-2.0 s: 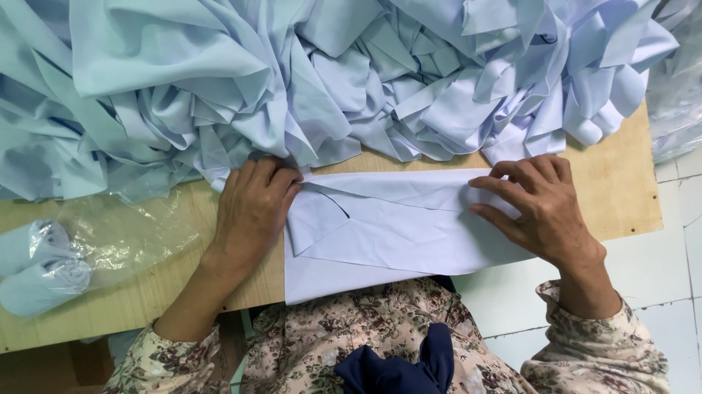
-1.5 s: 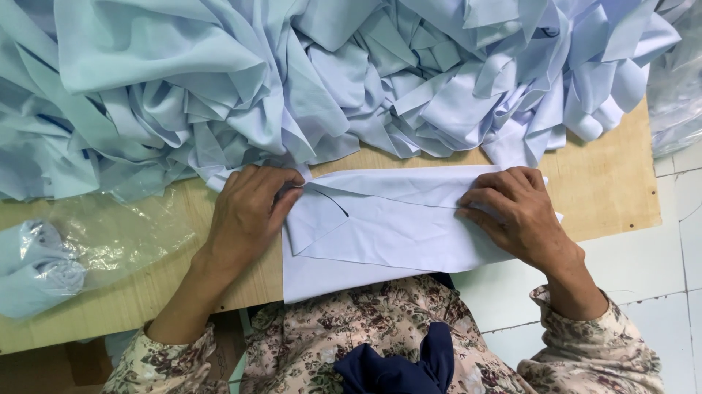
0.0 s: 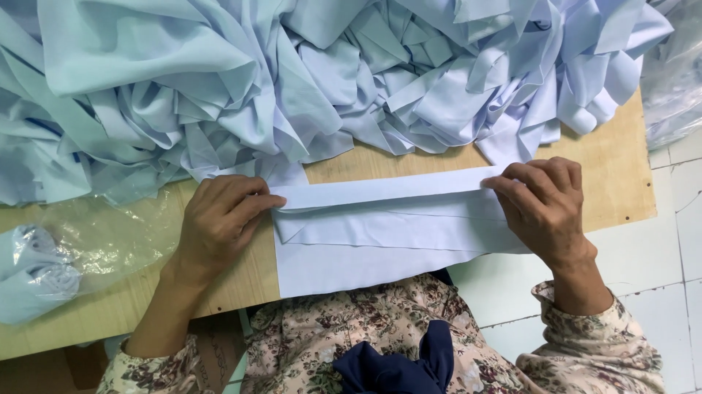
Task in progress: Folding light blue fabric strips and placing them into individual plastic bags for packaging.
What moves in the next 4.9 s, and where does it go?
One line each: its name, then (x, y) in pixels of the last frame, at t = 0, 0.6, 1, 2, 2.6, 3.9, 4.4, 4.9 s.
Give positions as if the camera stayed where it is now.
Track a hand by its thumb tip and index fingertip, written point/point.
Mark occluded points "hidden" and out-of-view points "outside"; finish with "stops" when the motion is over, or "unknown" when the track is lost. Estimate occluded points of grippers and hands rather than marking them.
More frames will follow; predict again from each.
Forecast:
light blue fabric strip: (400, 228) (409, 229) (412, 224) (414, 224) (417, 197) (394, 201) stops
left hand: (271, 200)/(276, 197) (323, 204)/(333, 194) (365, 192)/(377, 185) (367, 201)/(378, 185) (398, 231)/(376, 191) (307, 198)/(333, 177) (275, 207)/(287, 184) (276, 199)/(284, 181)
right hand: (489, 175)/(489, 181) (492, 181)/(483, 181) (464, 207)/(465, 196) (462, 258)/(456, 245) (464, 185)/(462, 182) (422, 190)/(413, 178) stops

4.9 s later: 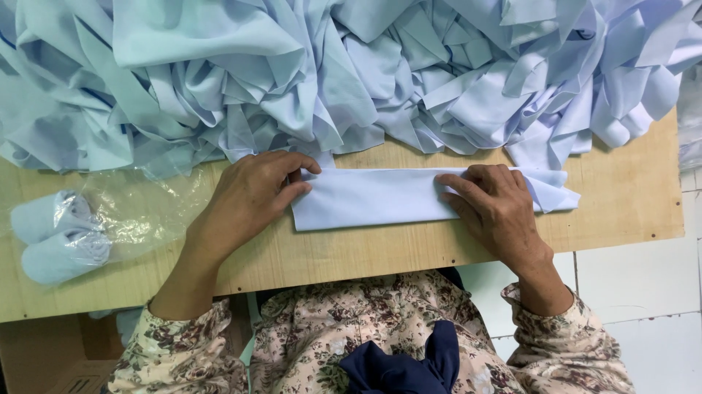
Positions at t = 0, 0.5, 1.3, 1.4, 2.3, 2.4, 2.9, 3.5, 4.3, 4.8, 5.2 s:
light blue fabric strip: (417, 197) (428, 195) (453, 192) (454, 192) (453, 197) (446, 194) (406, 205) (416, 200) (399, 207) (396, 204) (392, 203)
left hand: (307, 185)/(316, 169) (350, 197)/(364, 192) (432, 204)/(450, 180) (434, 204)/(452, 180) (445, 218)/(470, 172) (437, 214)/(451, 174) (442, 185)/(445, 163) (411, 186)/(432, 182) (407, 176)/(423, 171) (416, 178)/(418, 164) (414, 177)/(418, 161)
right hand: (448, 190)/(442, 175) (461, 187)/(455, 173) (564, 186)/(582, 180) (548, 190)/(580, 186) (472, 207)/(497, 171) (452, 205)/(471, 160) (431, 222)/(463, 160) (461, 205)/(482, 180) (420, 219)/(427, 191) (428, 205)/(444, 190) (407, 209)/(435, 189)

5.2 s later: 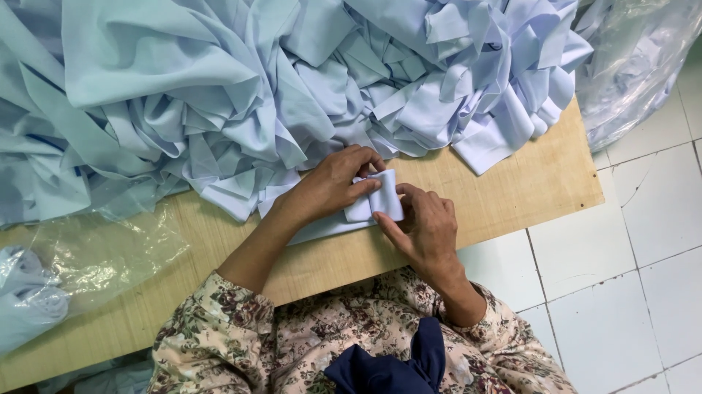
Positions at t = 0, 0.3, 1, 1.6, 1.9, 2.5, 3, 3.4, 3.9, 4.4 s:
light blue fabric strip: (362, 210) (356, 226) (366, 230) (365, 229) (374, 221) (401, 193) stops
left hand: (378, 183)/(380, 168) (380, 187)/(383, 171) (381, 178)/(388, 169) (377, 199)/(387, 164) (379, 193)/(382, 170) (373, 186)/(380, 179) (380, 195)/(373, 197) (380, 197)/(369, 203) (366, 194)/(362, 198) (362, 187)/(377, 184)
right hand: (377, 213)/(398, 191) (400, 205)/(409, 188) (411, 211)/(394, 195) (394, 217)/(408, 182) (399, 206)/(406, 184) (426, 184)/(437, 162) stops

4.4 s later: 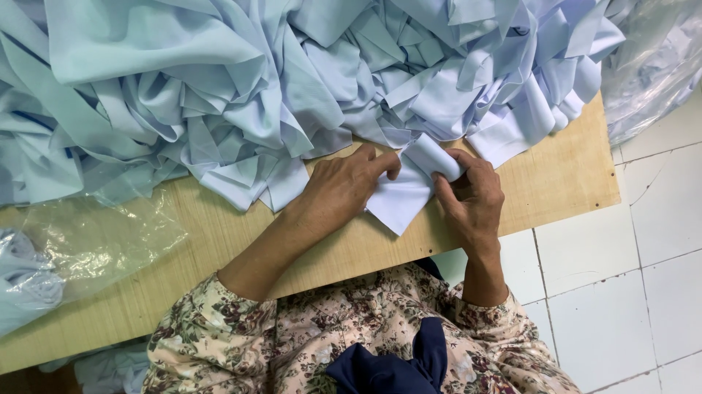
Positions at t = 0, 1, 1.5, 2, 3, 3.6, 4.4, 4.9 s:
light blue fabric strip: (411, 184) (402, 189) (399, 188) (391, 191) (394, 192) (396, 190) (402, 199) (387, 198)
left hand: (371, 178)/(388, 175) (370, 181)/(391, 162) (367, 182)/(388, 149) (366, 184)/(387, 150) (380, 203)/(383, 171) (380, 205)/(393, 171) (382, 211)/(393, 183) (371, 212)/(373, 181)
right hand: (437, 175)/(452, 150) (429, 194)/(420, 179) (413, 196)/(410, 187) (407, 195)/(397, 186) (396, 202)/(409, 177) (408, 200)/(403, 179) (400, 212)/(403, 179) (387, 216)/(380, 180)

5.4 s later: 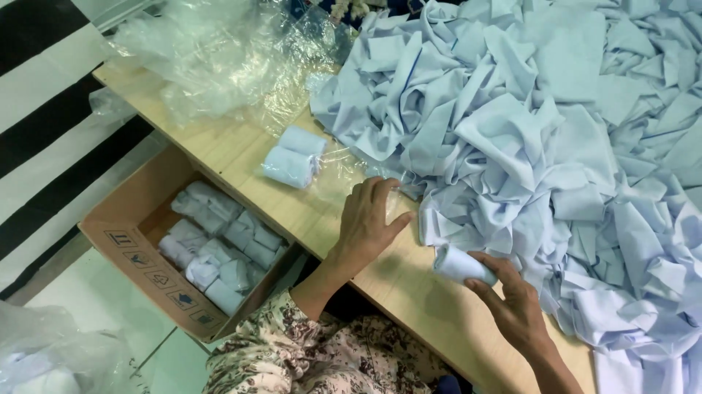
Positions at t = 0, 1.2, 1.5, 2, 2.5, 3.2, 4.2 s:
light blue fabric strip: (463, 266) (406, 216) (426, 210) (429, 215) (395, 212) (372, 190) (350, 172)
left hand: (412, 217)/(397, 187) (380, 214)/(377, 214) (386, 215)/(380, 208) (381, 213)/(380, 213) (386, 211)/(382, 208) (376, 195)/(369, 168) (385, 209)/(381, 173)
right hand: (470, 284)/(472, 257) (408, 219)/(413, 202) (427, 215)/(435, 201) (430, 216)/(431, 204) (391, 222)/(400, 203) (373, 212)/(381, 191) (378, 208)/(383, 167)

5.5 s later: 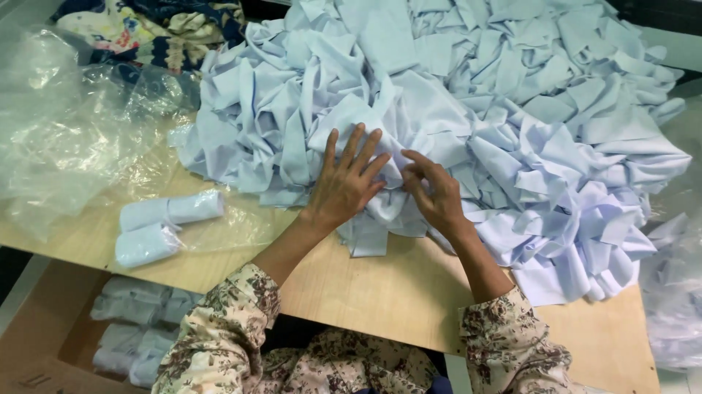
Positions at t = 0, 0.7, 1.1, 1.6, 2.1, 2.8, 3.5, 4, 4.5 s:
light blue fabric strip: (422, 120) (466, 141) (435, 201) (389, 246) (407, 286) (408, 288) (411, 285) (420, 284) (415, 296)
left hand: (389, 179)/(388, 153) (408, 158)/(399, 153) (418, 209)/(433, 172) (317, 240)/(337, 244) (320, 278)/(328, 260) (339, 243)/(339, 241) (336, 279)/(338, 267) (324, 305)/(326, 298) (307, 327)/(321, 321)
right hand: (405, 174)/(403, 152) (498, 139)/(503, 130) (443, 207)/(433, 196) (454, 279)/(438, 263) (476, 333)/(470, 299) (488, 273)/(485, 271) (490, 308)/(489, 290) (500, 360)/(495, 348) outside/(489, 380)

